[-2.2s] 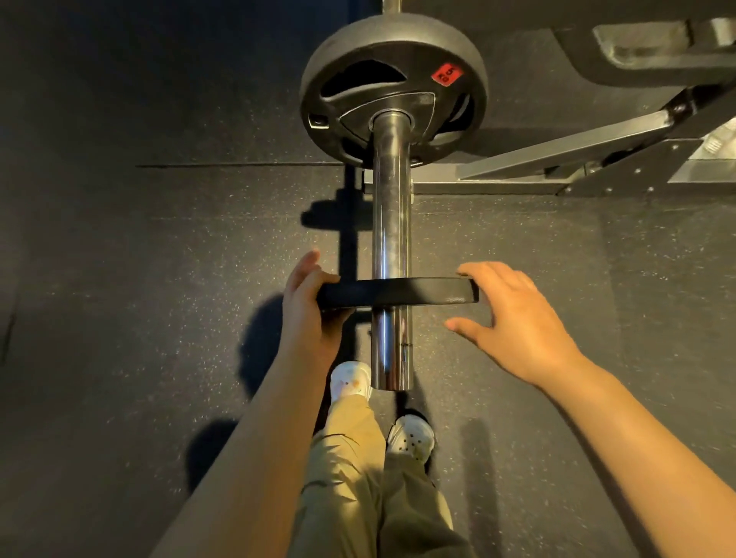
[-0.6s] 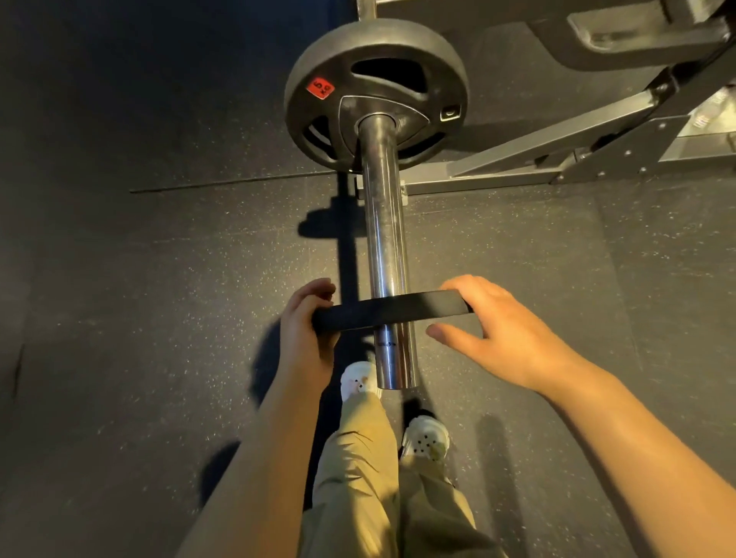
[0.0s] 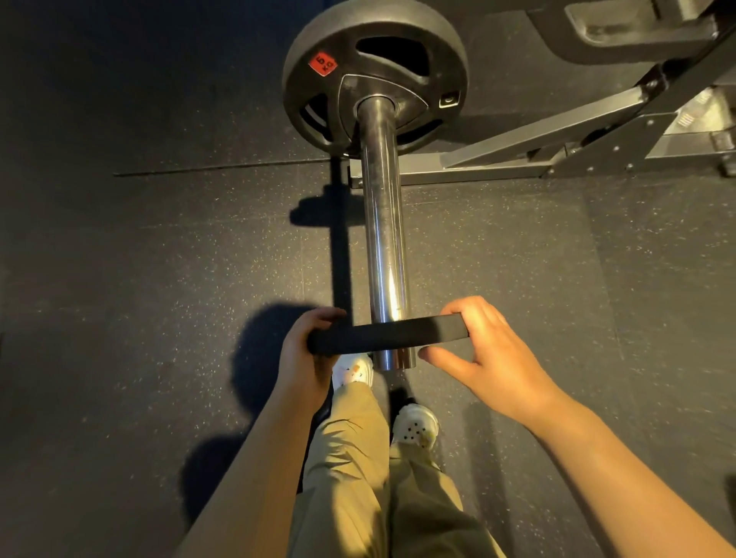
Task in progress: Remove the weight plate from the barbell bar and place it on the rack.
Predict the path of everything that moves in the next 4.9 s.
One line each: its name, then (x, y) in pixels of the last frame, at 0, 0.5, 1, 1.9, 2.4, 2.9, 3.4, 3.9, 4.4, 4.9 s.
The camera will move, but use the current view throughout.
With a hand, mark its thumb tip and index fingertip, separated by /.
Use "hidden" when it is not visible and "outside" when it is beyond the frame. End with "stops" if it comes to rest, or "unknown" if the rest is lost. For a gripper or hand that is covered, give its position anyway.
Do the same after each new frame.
small black 2.5 kg weight plate: (389, 334) (394, 423) outside hidden hidden hidden hidden hidden hidden hidden
left hand: (326, 324)/(337, 313) (330, 391)/(346, 396) (628, 337)/(660, 394) unknown
right hand: (422, 350)/(439, 325) (401, 452)/(445, 441) outside unknown

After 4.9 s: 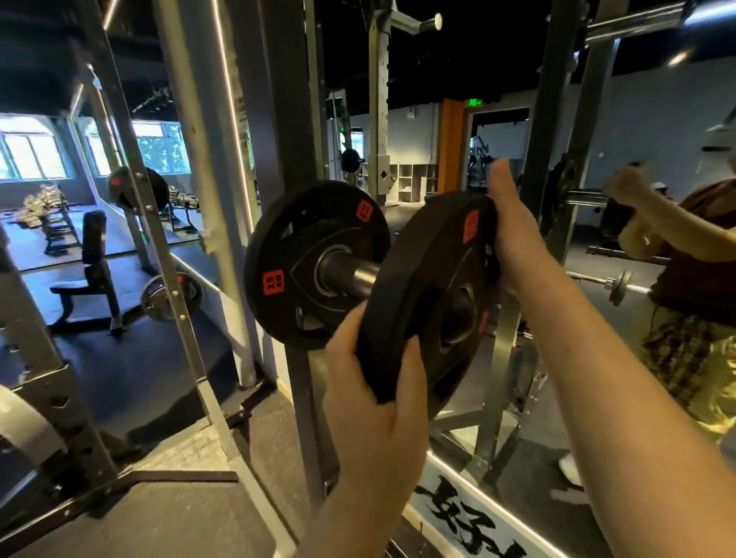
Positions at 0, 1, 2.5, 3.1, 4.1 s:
small black 2.5 kg weight plate: (431, 305) (417, 295) (408, 299) (389, 295) (379, 287)
left hand: (422, 334)/(393, 291) (390, 298)/(362, 253) (370, 256)/(341, 211) (392, 200)/(387, 166) (330, 250)/(305, 201)
right hand: (500, 156)/(448, 212) (468, 185)/(439, 205) (480, 170)/(438, 214) (465, 231)/(434, 251) (445, 170)/(411, 210)

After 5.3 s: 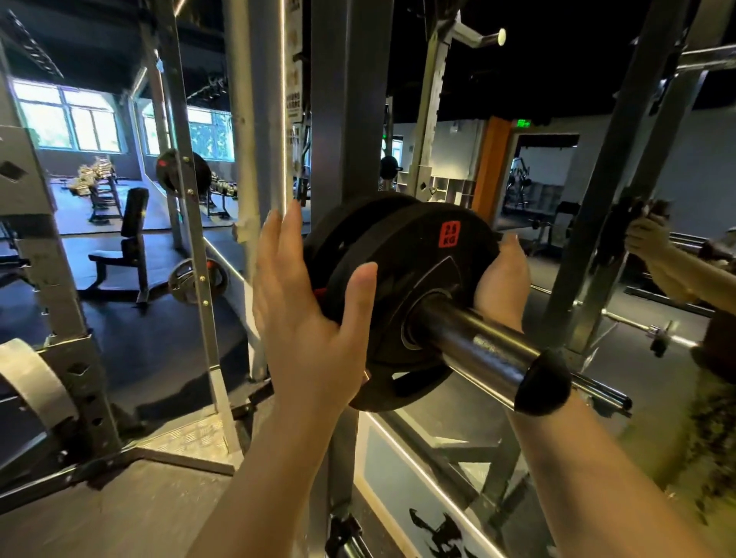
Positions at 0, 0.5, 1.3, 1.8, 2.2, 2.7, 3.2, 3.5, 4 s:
small black 2.5 kg weight plate: (412, 306) (393, 292) (388, 269) hidden hidden hidden hidden hidden hidden
left hand: (362, 260)/(288, 200) (357, 230)/(332, 197) outside/(337, 533) outside unknown

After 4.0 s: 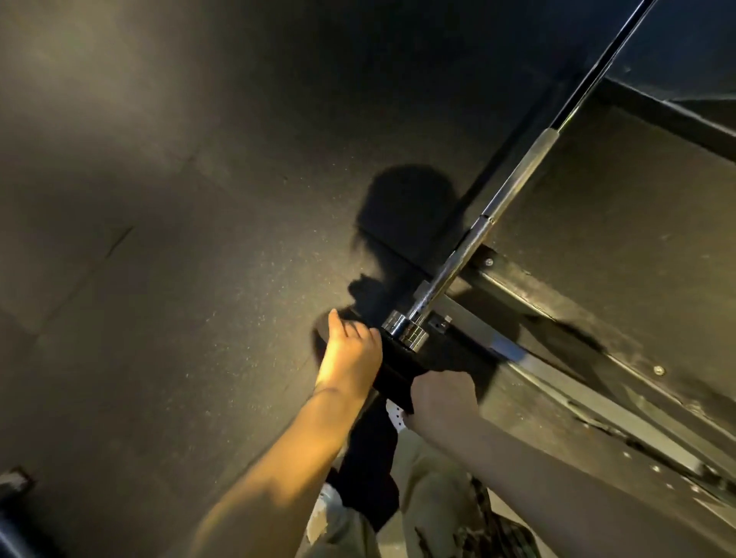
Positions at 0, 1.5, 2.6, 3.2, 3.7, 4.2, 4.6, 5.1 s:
black 5 kg weight plate: (385, 374) (400, 365) (376, 354) (373, 359) (383, 370) (356, 375) (372, 385) (362, 383)
left hand: (358, 344)/(355, 331) (374, 365)/(379, 334) (350, 368)/(351, 326) (329, 356)/(330, 338) (346, 379)/(362, 337) (317, 367)/(325, 340) (336, 416)/(356, 365) (317, 372)/(326, 349)
right hand: (402, 407)/(421, 401) (422, 406)/(437, 385) (391, 400)/(411, 381) (374, 393)/(398, 380) (393, 429)/(418, 418) (337, 402)/(352, 375) (392, 436)/(417, 429) (372, 439)/(383, 411)

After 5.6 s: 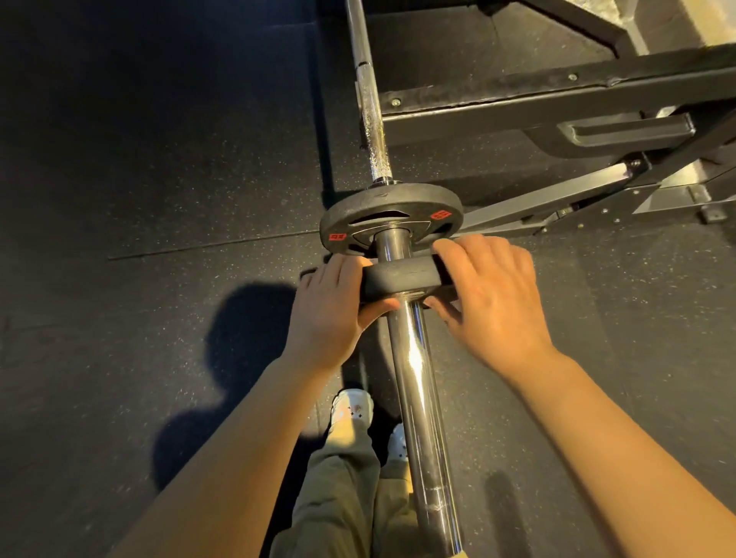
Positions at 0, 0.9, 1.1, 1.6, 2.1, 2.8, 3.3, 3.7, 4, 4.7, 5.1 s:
black 5 kg weight plate: (400, 277) (416, 277) (414, 278) (397, 277) (421, 272) (381, 288) (403, 279) (410, 287) (401, 288) (418, 290) (395, 302)
left hand: (400, 294)/(364, 271) (398, 239)/(397, 268) (374, 243)/(377, 274) (343, 246)/(364, 260) (419, 230)/(406, 270) (320, 271)/(340, 272) (354, 248)/(373, 261) (372, 245)/(371, 233) (353, 260)/(373, 262) (399, 246)/(396, 266) (349, 271)/(361, 276)
right hand: (438, 303)/(443, 248) (476, 249)/(458, 265) (493, 237)/(468, 267) (464, 233)/(461, 264) (478, 238)/(470, 253) (415, 236)/(414, 267) (472, 204)/(461, 232) (478, 262)/(473, 277) (453, 241)/(452, 281) (474, 254)/(460, 273) (454, 258)/(451, 296)

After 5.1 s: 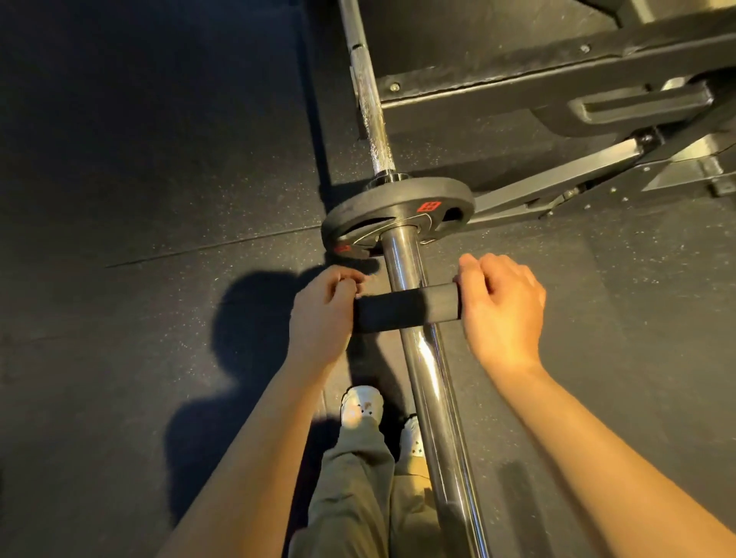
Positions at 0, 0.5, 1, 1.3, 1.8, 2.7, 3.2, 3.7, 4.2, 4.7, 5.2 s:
black 5 kg weight plate: (407, 307) (426, 309) (439, 317) (416, 343) (432, 356) (454, 360) (434, 355) (455, 368) (436, 372) (434, 381) (448, 389)
left hand: (355, 276)/(369, 280) (356, 291)/(373, 275) (407, 282)/(426, 285) (337, 326)/(361, 321) (384, 321)/(382, 306) (418, 346)/(428, 340) (349, 366)/(360, 343) (402, 341)/(414, 309) (356, 332)/(354, 296) (336, 365)/(351, 344) (392, 367)/(421, 355)
right hand: (470, 257)/(467, 298) (491, 236)/(485, 275) (510, 277)/(480, 301) (455, 308)/(443, 333) (490, 309)/(467, 293) (497, 328)/(485, 342) (509, 300)/(494, 328) (517, 332)/(515, 363) (524, 319)/(502, 347) (528, 333)/(514, 355) (531, 336)/(515, 371)

